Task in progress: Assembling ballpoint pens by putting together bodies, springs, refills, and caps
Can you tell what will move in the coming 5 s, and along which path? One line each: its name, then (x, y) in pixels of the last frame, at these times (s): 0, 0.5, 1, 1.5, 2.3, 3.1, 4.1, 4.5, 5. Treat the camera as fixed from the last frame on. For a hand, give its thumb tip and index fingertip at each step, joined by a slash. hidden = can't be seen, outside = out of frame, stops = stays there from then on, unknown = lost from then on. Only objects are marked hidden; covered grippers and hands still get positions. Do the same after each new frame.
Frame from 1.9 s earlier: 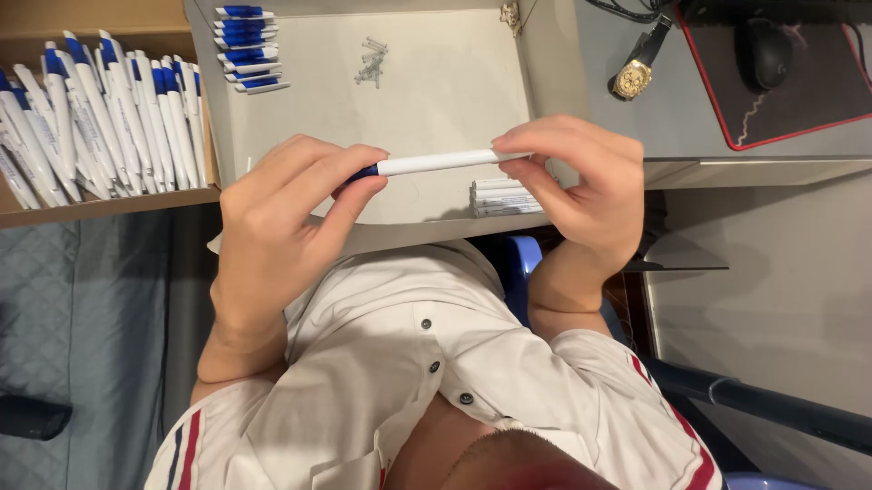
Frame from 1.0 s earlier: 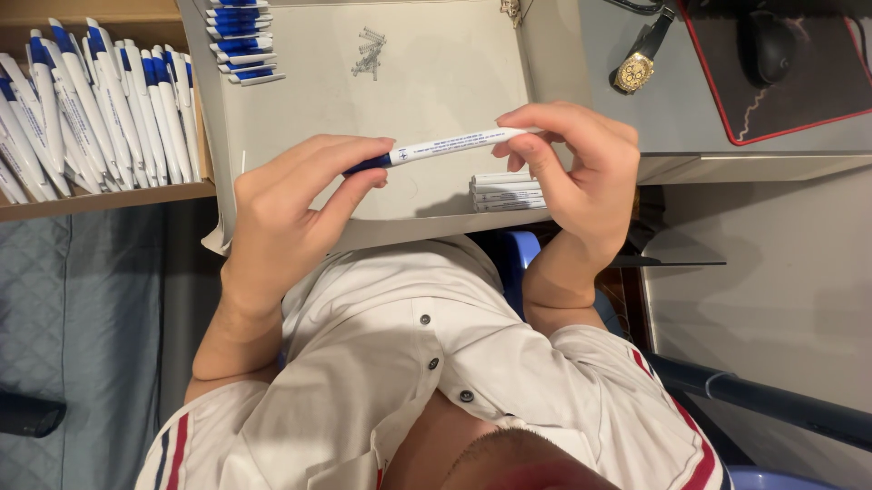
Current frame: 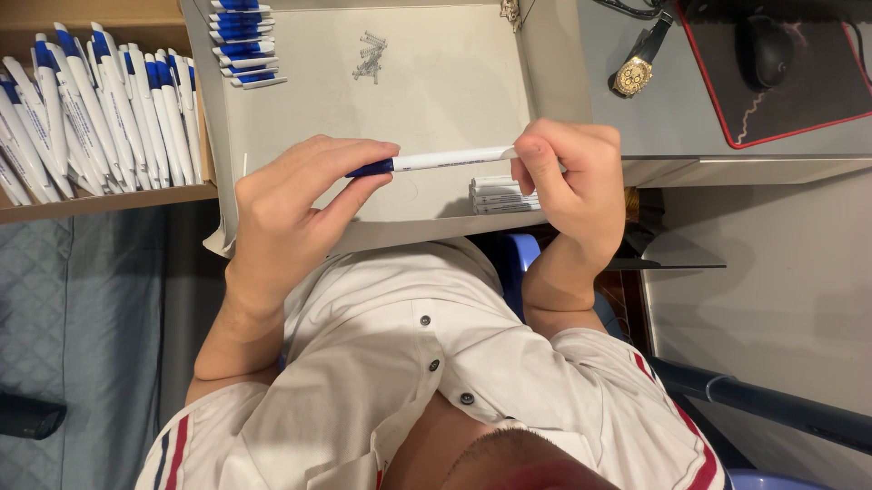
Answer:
left hand: (388, 170)/(390, 151) (385, 166)/(390, 152) (386, 169)/(385, 149) (387, 170)/(388, 149) (392, 171)/(391, 155) (385, 170)/(382, 161) (379, 171)/(382, 167) stops
right hand: (526, 132)/(531, 186) (538, 136)/(496, 150) (512, 138)/(511, 130) (513, 140)/(506, 136) (525, 135)/(513, 171) (497, 182)/(514, 125) (511, 149)/(505, 154) (518, 151)/(507, 165) (526, 152)/(508, 176)

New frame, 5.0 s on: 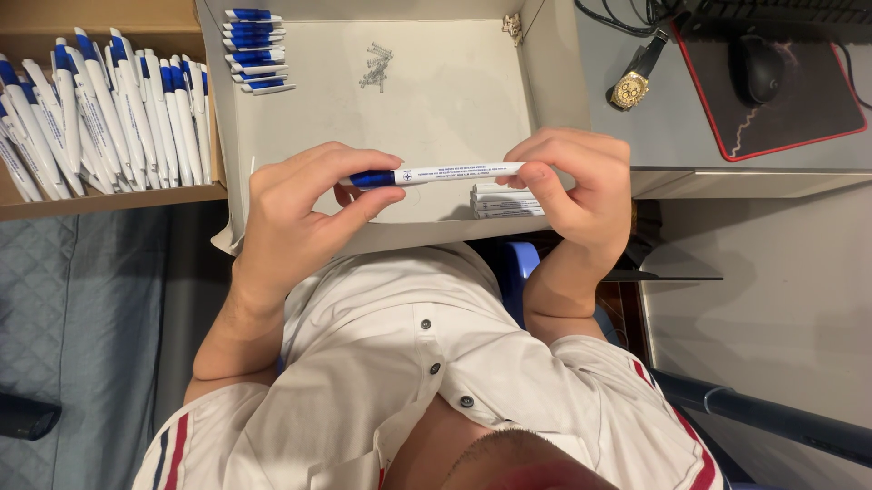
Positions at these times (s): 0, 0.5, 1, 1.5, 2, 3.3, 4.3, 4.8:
white ballpoint pen with blue cap: (441, 173) (444, 175) (442, 168) (438, 166) (441, 171) (450, 163) (449, 157) (443, 157)
left hand: (400, 188)/(394, 169) (403, 185)/(396, 174) (398, 182)/(391, 169) (388, 177)/(391, 176) (396, 180)/(397, 173) (387, 171)/(389, 153) (383, 169)/(388, 155) (378, 164)/(380, 145)
right hand: (527, 159)/(509, 182) (537, 160)/(536, 200) (546, 174)/(510, 159) (493, 158)/(498, 143) (516, 158)/(502, 171) (521, 153)/(514, 163) (504, 149)/(506, 138) (496, 157)/(494, 154)

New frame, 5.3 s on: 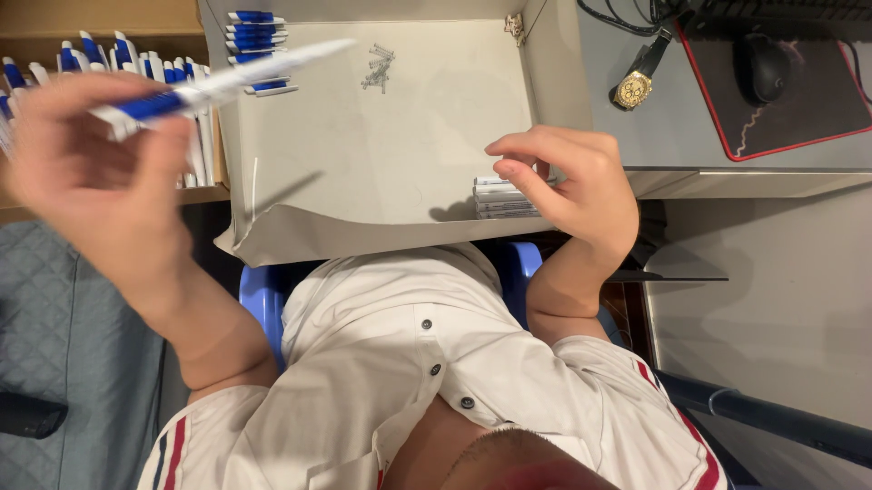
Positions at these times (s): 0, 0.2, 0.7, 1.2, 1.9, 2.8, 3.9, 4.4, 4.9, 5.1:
white ballpoint pen with blue cap: (225, 83) (103, 71) (50, 49) (143, 71) (125, 65) (153, 63) (192, 90) stops
left hand: (180, 99)/(132, 88) (6, 71)/(8, 60) (60, 48)/(14, 3) (147, 79)/(138, 20) (130, 59)/(133, 27) (163, 69)/(158, 36) (304, 225)/(304, 211) (289, 220)/(295, 232) stops
right hand: (501, 159)/(494, 158) (501, 159)/(493, 158) (501, 162)/(494, 164) (499, 164)/(493, 163) (497, 163)/(491, 162) (510, 165)/(504, 160) (508, 191)/(502, 177) (512, 187)/(505, 176) stops

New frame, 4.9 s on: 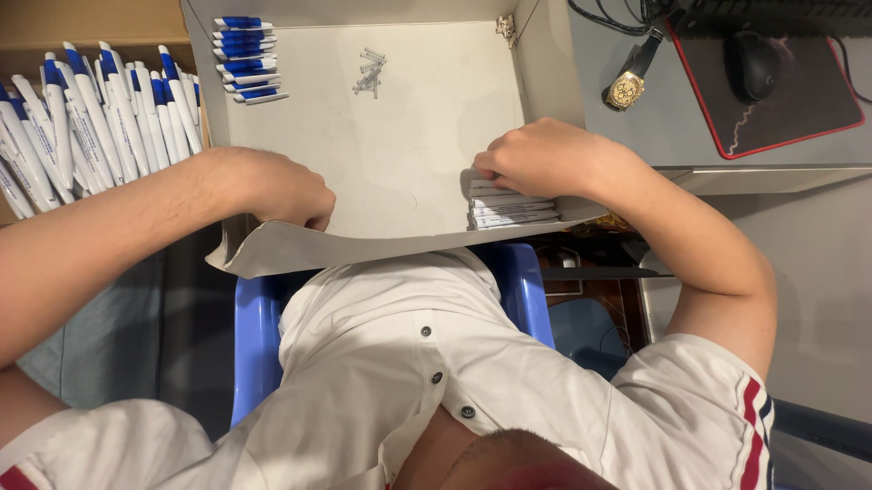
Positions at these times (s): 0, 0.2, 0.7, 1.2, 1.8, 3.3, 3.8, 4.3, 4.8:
thin white ink refill: hidden hidden (340, 206) (356, 60) (388, 14) hidden hidden hidden (410, 63)
white pen barrel: (490, 184) (490, 184) (487, 180) (489, 170) (486, 163) (484, 162) (482, 157) (485, 50) (453, 64)
small metal spring: hidden hidden hidden hidden hidden hidden hidden (402, 41) (420, 104)
small metal spring: hidden hidden hidden hidden hidden hidden hidden (413, 42) (430, 103)
left hand: (277, 228)/(285, 241) (277, 230)/(286, 240) (309, 220)/(301, 213) (341, 67)/(327, 75) (364, 47)/(368, 39) unknown
right hand: (503, 185)/(498, 178) (503, 183)/(498, 176) (502, 183)/(497, 176) (506, 168)/(503, 162) (499, 169)/(493, 154) (496, 166)/(488, 155) (492, 163)/(485, 152) (493, 72)/(474, 82) (433, 95)/(444, 95)

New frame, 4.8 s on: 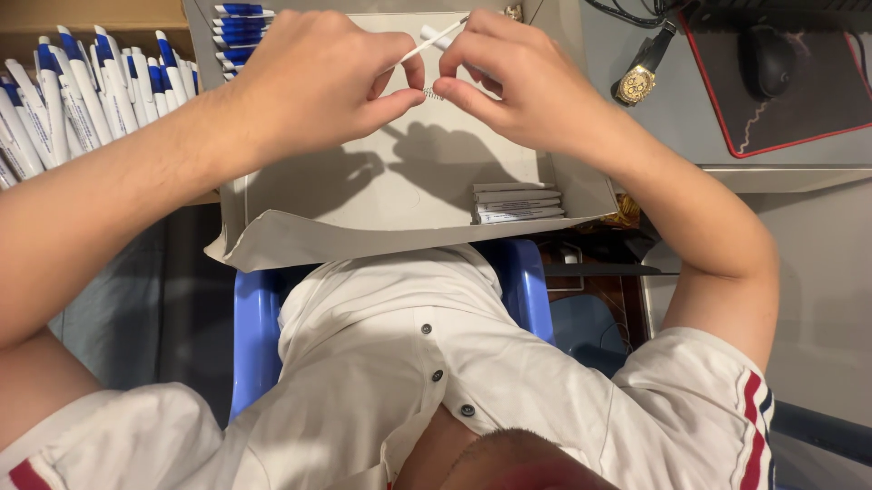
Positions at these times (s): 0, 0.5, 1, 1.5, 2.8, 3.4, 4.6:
thin white ink refill: (416, 50) (398, 51) (396, 117) (380, 122) (401, 161) (398, 156) (415, 170)
white pen barrel: (461, 52) (478, 52) (426, 29) hidden (467, 125) (498, 118) (472, 135)
small metal spring: (425, 94) (415, 97) (384, 135) (376, 138) hidden (460, 147) (426, 168)
small metal spring: (436, 93) (433, 73) hidden hidden hidden hidden hidden
left hand: (416, 90)/(403, 86) (393, 92)/(380, 91) (360, 121)/(342, 120) (350, 125)/(323, 129) (389, 162)/(374, 151) (389, 149)/(381, 136) (411, 166)/(385, 177)
right hand: (439, 85)/(451, 84) (446, 74)/(459, 75) (422, 36)/(424, 39) (397, 49)/(404, 51) (446, 150)/(455, 153) (475, 146)/(482, 150) (467, 154)/(440, 149)

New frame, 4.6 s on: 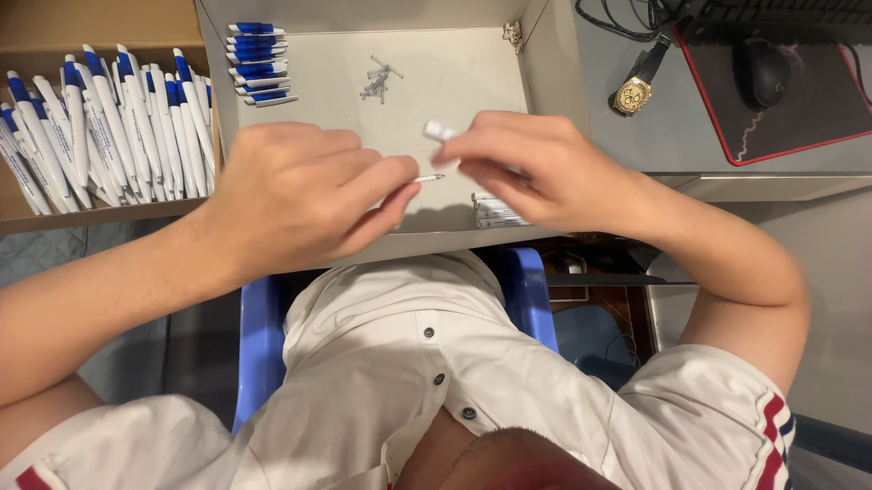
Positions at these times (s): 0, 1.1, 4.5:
thin white ink refill: (416, 180) (396, 174) hidden
white pen barrel: (470, 147) (497, 169) hidden
small metal spring: (426, 178) (408, 171) hidden
left hand: (412, 176)/(387, 186) (385, 162)/(365, 176) (370, 170)/(384, 191)
right hand: (466, 164)/(440, 160) (489, 178)/(464, 161) (485, 33)/(492, 37)

